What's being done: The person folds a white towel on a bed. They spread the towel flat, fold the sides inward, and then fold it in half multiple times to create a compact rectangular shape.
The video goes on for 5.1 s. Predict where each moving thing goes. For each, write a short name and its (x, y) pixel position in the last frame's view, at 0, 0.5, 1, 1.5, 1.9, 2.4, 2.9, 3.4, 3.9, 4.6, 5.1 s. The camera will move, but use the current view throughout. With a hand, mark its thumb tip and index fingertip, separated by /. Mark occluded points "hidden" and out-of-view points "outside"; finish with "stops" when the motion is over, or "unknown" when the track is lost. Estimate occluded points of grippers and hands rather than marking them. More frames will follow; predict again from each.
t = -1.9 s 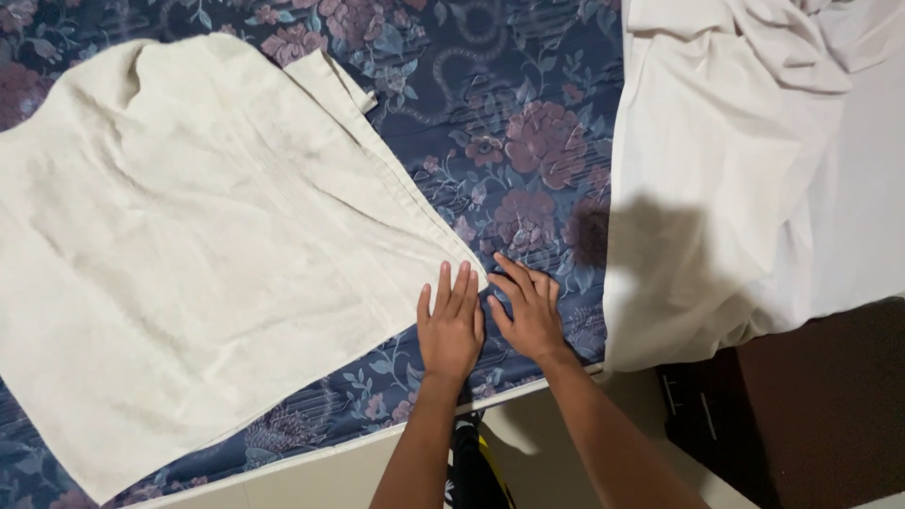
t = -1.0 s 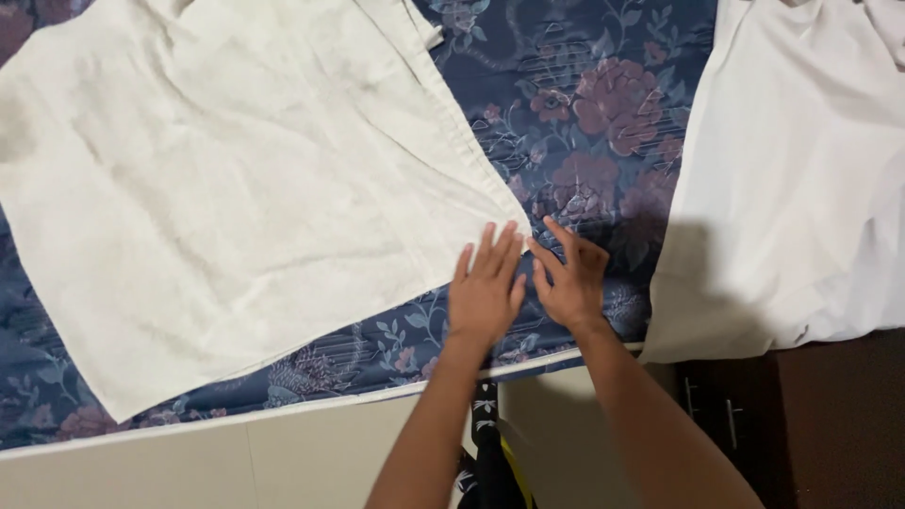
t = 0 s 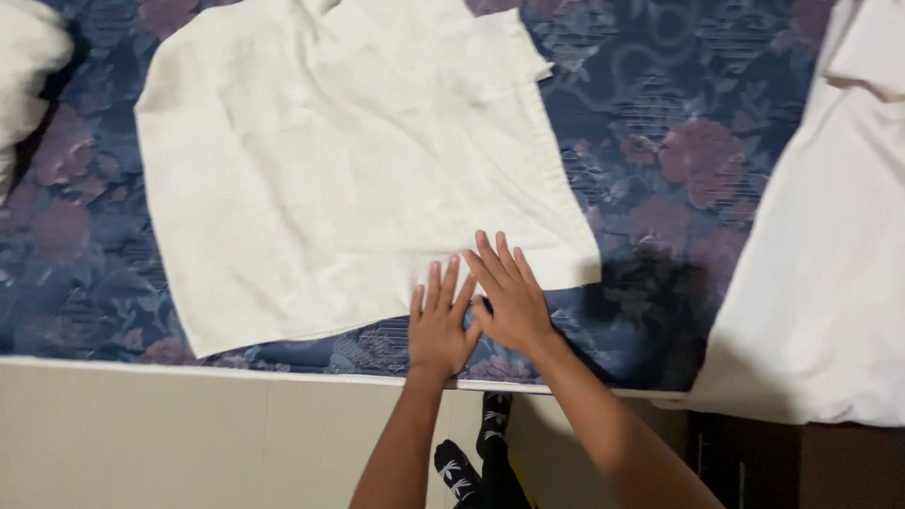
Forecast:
left hand: (481, 316)/(472, 271) (410, 319)/(399, 270) (322, 336)/(327, 283) (314, 337)/(320, 283) (320, 330)/(318, 285) (202, 354)/(193, 310) (199, 367)/(177, 320) (202, 360)/(170, 314) (195, 366)/(164, 324) (132, 361)/(113, 328) (63, 222)/(49, 193)
right hand: (479, 302)/(467, 252) (469, 314)/(459, 252) (456, 306)/(451, 256) (410, 321)/(401, 269) (357, 331)/(323, 286) (358, 315)/(322, 284) (341, 318)/(313, 285) (269, 337)/(227, 306) (233, 349)/(190, 311) (205, 336)/(203, 281) (176, 171)/(163, 120)

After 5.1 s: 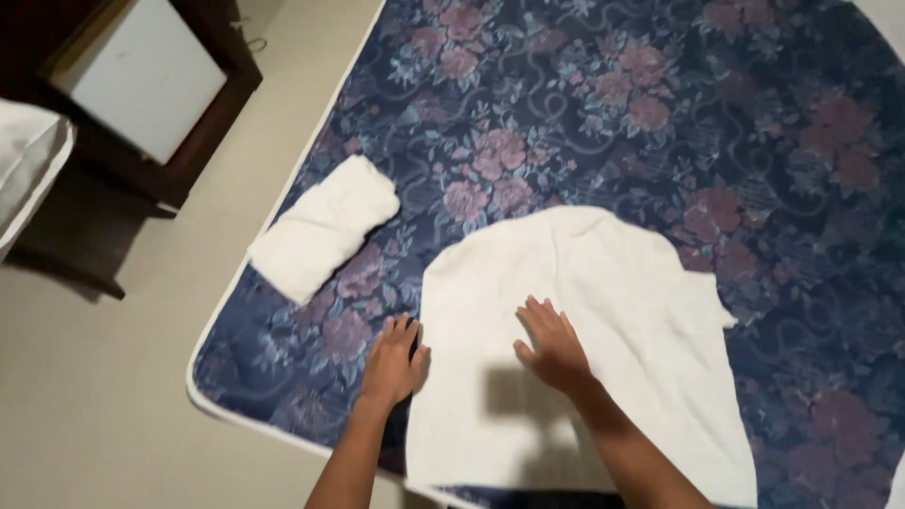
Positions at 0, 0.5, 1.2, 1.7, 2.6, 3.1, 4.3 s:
large white towel: (573, 361) (573, 361) (604, 348) (600, 337) (592, 334) (594, 337) (589, 324)
left hand: (423, 347)/(413, 322) (436, 282)/(434, 261) (476, 272)/(494, 253) (486, 238)/(492, 226) (473, 237)/(476, 234) (474, 241)/(478, 237) (485, 234)/(490, 232)
right hand: (519, 344)/(522, 309) (519, 300)/(525, 266) (510, 265)/(507, 231) (498, 263)/(499, 231) (483, 256)/(482, 234) (497, 252)/(496, 237) (494, 255)/(495, 230)

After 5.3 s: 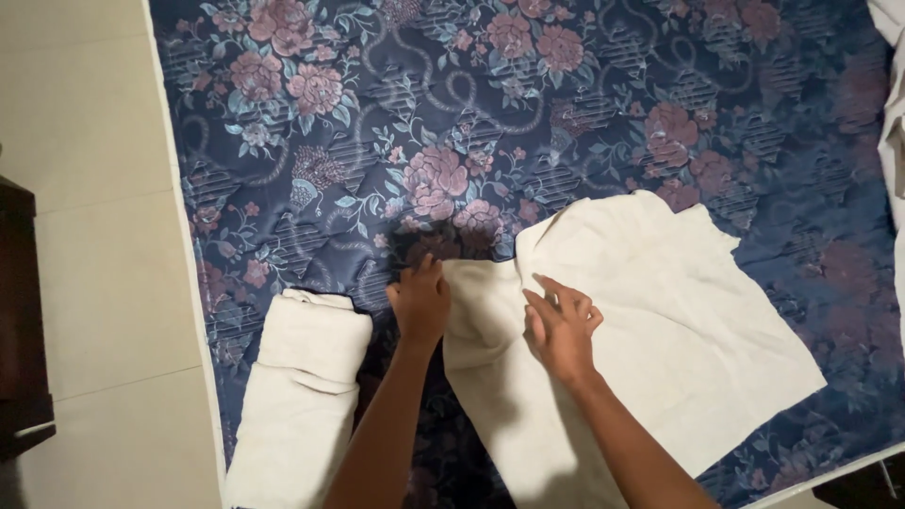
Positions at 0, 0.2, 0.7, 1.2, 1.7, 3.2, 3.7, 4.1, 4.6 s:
large white towel: (636, 356) (632, 356) (580, 370) (580, 370) (580, 370) (580, 370) (599, 358) (627, 352) (622, 362)
left hand: (442, 281)/(439, 263) (442, 289)/(437, 268) (459, 364)/(451, 327) (521, 410)/(514, 365) (582, 430)/(574, 387) (720, 266)/(693, 240) (719, 243)/(708, 230) (741, 256)/(734, 232) (734, 246)/(721, 227)
right hand: (529, 317)/(523, 297) (537, 322)/(534, 298) (627, 381)/(629, 337) (765, 467)/(780, 417) (891, 456)/outside (739, 263)/(734, 230) (726, 258)/(728, 247) (732, 195)/(734, 185) (741, 217)/(735, 212)

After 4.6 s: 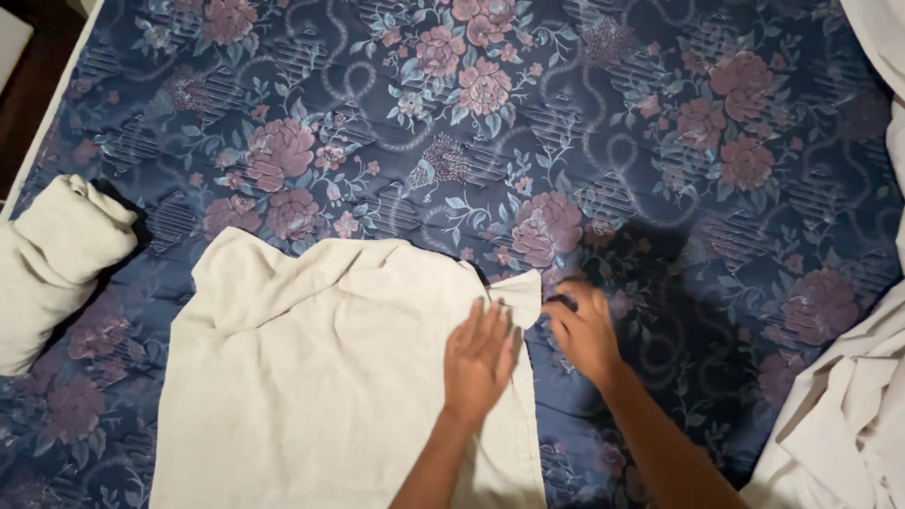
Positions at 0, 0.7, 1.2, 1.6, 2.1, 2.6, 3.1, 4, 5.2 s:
large white towel: (346, 399) (349, 420) (350, 435) (356, 433) (353, 433) (351, 434) (344, 432) (390, 416) (377, 417)
left hand: (507, 340)/(504, 313) (446, 356)/(447, 331) (407, 358)/(404, 312) (413, 387)/(415, 368) (430, 319)/(428, 313) (409, 313)/(398, 299) (329, 272)/(330, 250) (191, 270)/(185, 263) (390, 327)/(391, 317)
right hand: (554, 317)/(545, 308) (463, 347)/(452, 324) (442, 412)/(440, 397) (461, 316)/(455, 298) (460, 323)/(452, 307) (485, 273)/(491, 265) (436, 288)/(433, 269) (471, 270)/(471, 258) (509, 307)/(511, 302)

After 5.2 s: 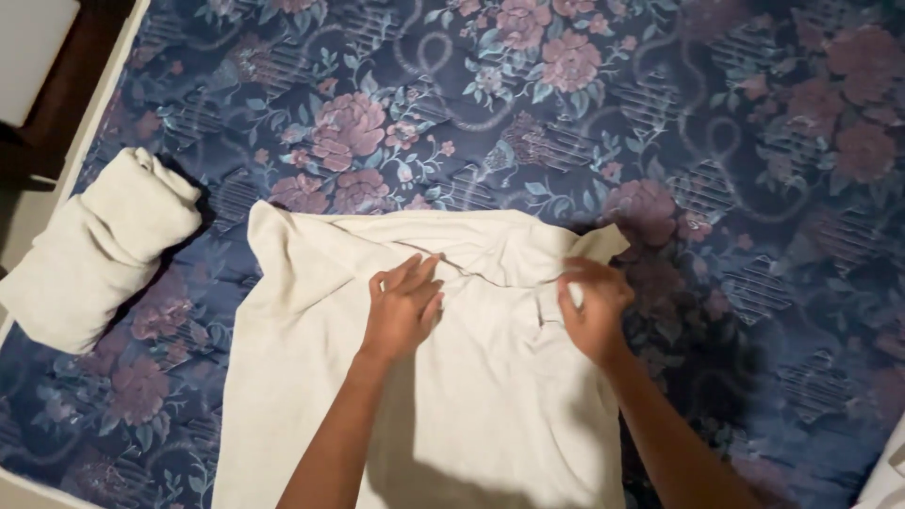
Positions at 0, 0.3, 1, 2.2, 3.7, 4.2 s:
large white towel: (421, 389) (424, 387) (411, 380) (414, 375) (411, 379) (409, 362)
left hand: (439, 300)/(440, 290) (478, 275)/(478, 264) (566, 196)/(561, 192) (503, 245)/(501, 215) (550, 272)/(535, 232) (598, 286)/(609, 256)
right hand: (562, 284)/(565, 279) (609, 275)/(612, 267) (604, 282)/(612, 282) (602, 261)/(596, 231) (582, 266)/(590, 224) (606, 312)/(625, 293)

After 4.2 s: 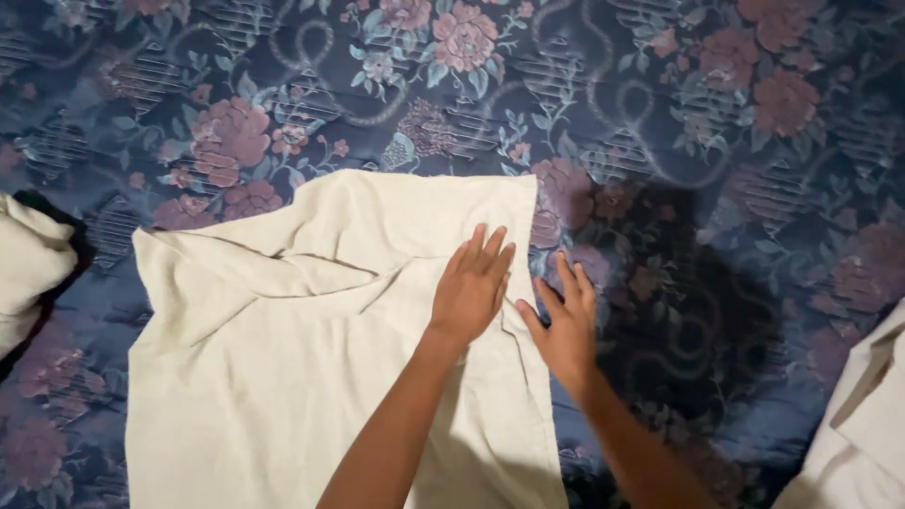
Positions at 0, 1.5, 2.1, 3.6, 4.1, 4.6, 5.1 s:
large white towel: (339, 389) (339, 391) (330, 420) stops
left hand: (506, 279)/(511, 246) (533, 233)/(533, 193) (442, 365)/(430, 323) outside outside outside outside
right hand: (519, 305)/(536, 282) (526, 307)/(537, 264) (538, 348)/(544, 307) outside outside outside outside

